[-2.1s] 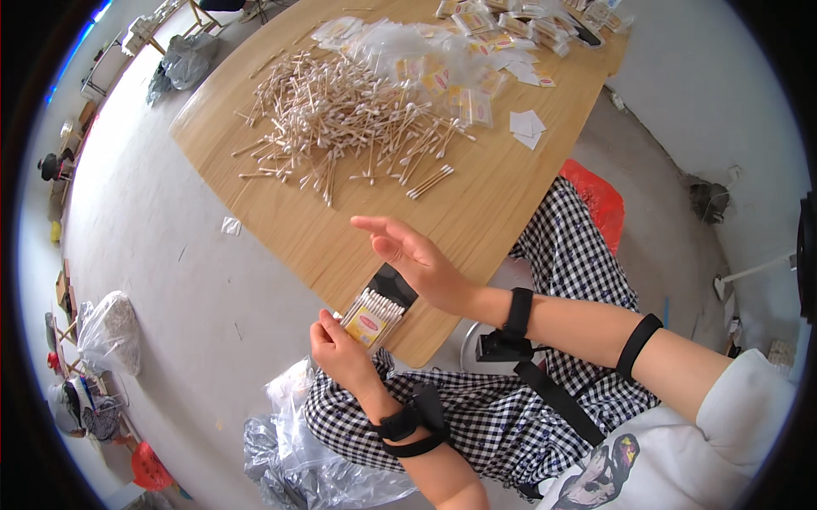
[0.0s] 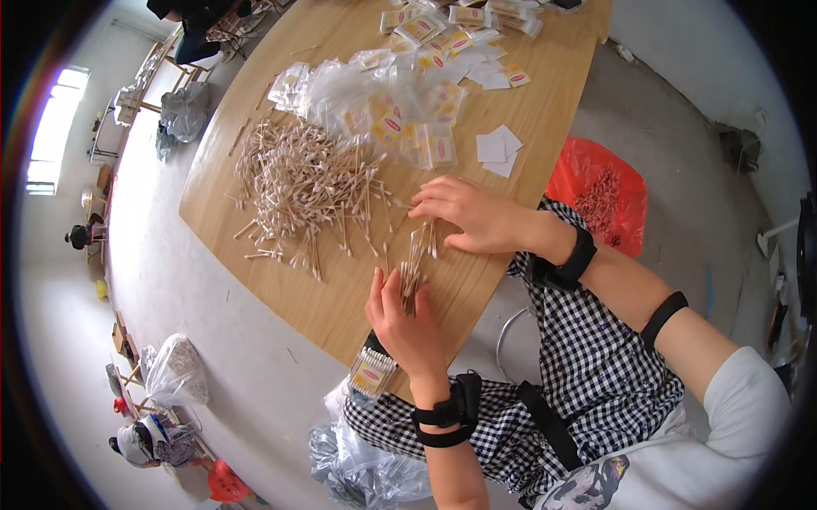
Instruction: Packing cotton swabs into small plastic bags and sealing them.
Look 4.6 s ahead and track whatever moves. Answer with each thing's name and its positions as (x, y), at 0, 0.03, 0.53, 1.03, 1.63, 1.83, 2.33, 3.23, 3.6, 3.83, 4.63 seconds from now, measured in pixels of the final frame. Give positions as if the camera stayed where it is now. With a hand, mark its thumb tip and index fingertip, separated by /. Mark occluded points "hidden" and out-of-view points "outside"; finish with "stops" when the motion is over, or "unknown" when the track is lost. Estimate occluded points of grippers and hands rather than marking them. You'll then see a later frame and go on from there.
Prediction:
bunch of cotton swabs: (415, 265) (414, 266) (409, 278) (415, 290) (411, 259) (415, 264) (417, 266) (421, 270) (403, 261) (424, 272) (424, 282)
left hand: (422, 290)/(398, 277) (420, 290)/(397, 278) (408, 301)/(403, 292) (429, 306)/(418, 290) (458, 260)/(388, 240) (454, 273)/(386, 258) unknown
right hand: (450, 237)/(418, 216) (447, 237)/(418, 220) (461, 213)/(459, 214) (421, 273)/(416, 269) (457, 241)/(441, 236) (459, 238)/(443, 233) (459, 239)/(444, 234) (452, 241)/(430, 232) (456, 242)/(433, 228) (457, 240)/(432, 227) (451, 265)/(433, 252)

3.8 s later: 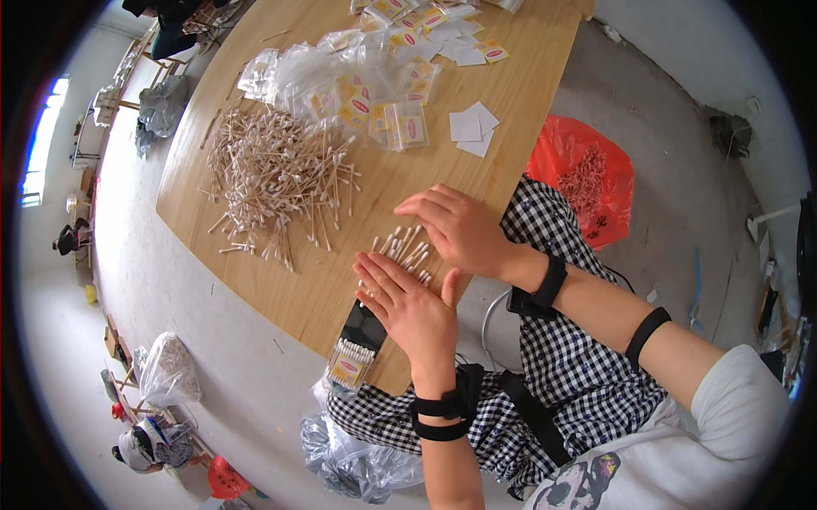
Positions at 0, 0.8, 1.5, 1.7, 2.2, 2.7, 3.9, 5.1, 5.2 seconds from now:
bunch of cotton swabs: (398, 259) (399, 269) (401, 268) (400, 268) (401, 265) (400, 276) (384, 280) stops
left hand: (457, 268)/(373, 256) (468, 286)/(377, 267) (462, 275)/(373, 262) (462, 273)/(373, 260) unknown
right hand: (432, 224)/(405, 212) (426, 250)/(406, 238) (432, 252)/(422, 245) (429, 249)/(421, 243) (458, 214)/(453, 207) (390, 241)/(384, 237) (424, 297)/(396, 244) (379, 219)/(357, 200) (367, 240)/(349, 218)

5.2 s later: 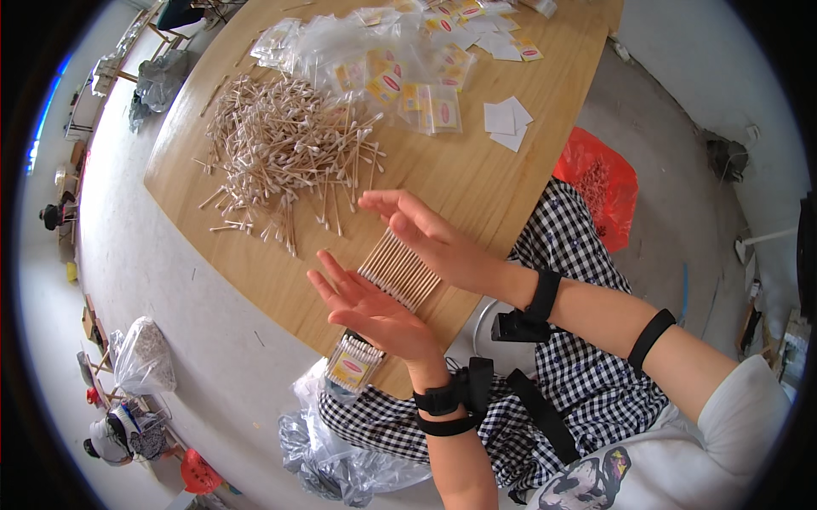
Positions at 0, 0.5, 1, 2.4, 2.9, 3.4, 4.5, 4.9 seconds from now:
bunch of cotton swabs: (401, 272) (409, 270) (415, 267) stops
left hand: (326, 323)/(312, 272) (324, 339)/(313, 282) (454, 269)/(355, 256) (465, 262)/(374, 247) (430, 281)/(364, 259) (435, 280)/(376, 260) unknown
right hand: (397, 221)/(368, 199) (441, 205)/(395, 185) (473, 200)/(427, 174) (536, 205)/(535, 194) (668, 162)/(661, 153) unknown

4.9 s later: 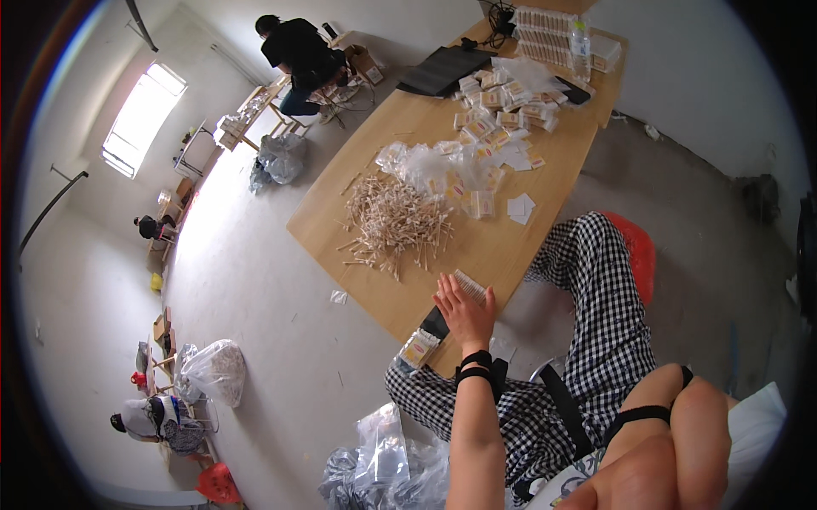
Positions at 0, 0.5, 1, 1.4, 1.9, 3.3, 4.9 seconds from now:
left hand: (491, 289)/(452, 275) (485, 295)/(446, 281) (492, 305)/(444, 287) (507, 309)/(446, 288) (509, 312)/(449, 294) unknown
right hand: (716, 430)/(714, 459) (631, 441)/(604, 434) (563, 346)/(512, 341) (509, 259)/(498, 257) (497, 298)/(500, 300) (493, 291)/(489, 294) (480, 284)/(480, 288)

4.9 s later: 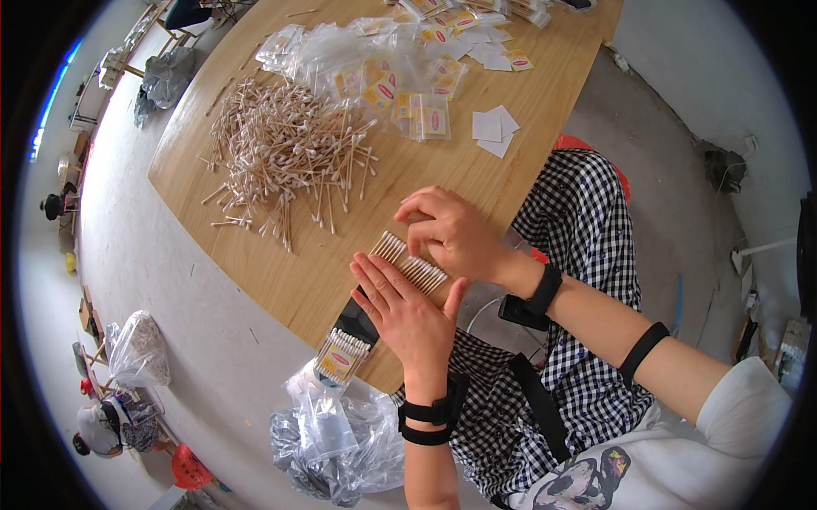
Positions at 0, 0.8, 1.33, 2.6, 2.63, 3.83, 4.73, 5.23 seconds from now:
bunch of cotton swabs: (419, 275) (423, 278) (418, 292) (381, 314) (381, 314) (368, 323) (363, 326) (353, 341)
small bunch of cotton swabs: (387, 250) (377, 246) (369, 225) stops
right hand: (422, 241)/(423, 248) (396, 246)/(401, 240) (431, 238)/(417, 214) (365, 297)/(331, 270) (364, 298)/(331, 270) (349, 306)/(319, 281) (345, 302)/(315, 278) (331, 326)/(300, 301)

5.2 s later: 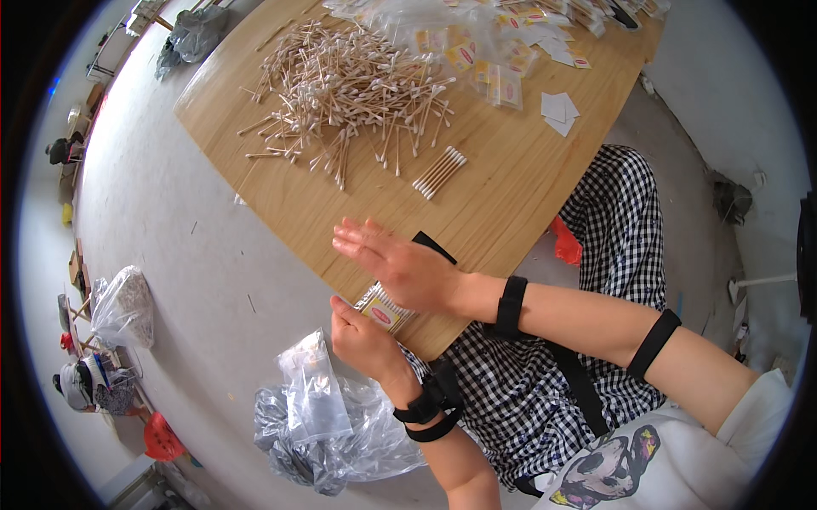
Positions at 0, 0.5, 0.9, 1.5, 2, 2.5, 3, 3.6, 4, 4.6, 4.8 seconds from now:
small bunch of cotton swabs: (439, 172) (439, 172) (439, 172) (454, 195) (461, 217) (457, 216) (451, 221) (454, 224) (455, 225) (454, 213) (447, 220)
single cotton swab: hidden hidden hidden hidden hidden hidden hidden hidden (445, 197) (631, 144) (665, 167)
left hand: (335, 298)/(360, 302) (329, 309)/(356, 322) (340, 302)/(362, 319) (483, 227)/(445, 187) (461, 240)/(453, 216) (456, 233)/(440, 213) (447, 248)/(444, 234) (455, 245)/(433, 227) (448, 254)/(444, 239) (478, 238)/(423, 200) (480, 237)/(416, 211)
right hand: (368, 281)/(339, 247) (392, 249)/(365, 231) (368, 279)/(352, 245) (453, 185)/(421, 163) (409, 181)/(407, 166) (453, 183)/(417, 168) (445, 160)/(440, 154) (462, 192)/(442, 180) (454, 182)/(449, 175) (642, 155)/(640, 152) (676, 177)/(676, 178)

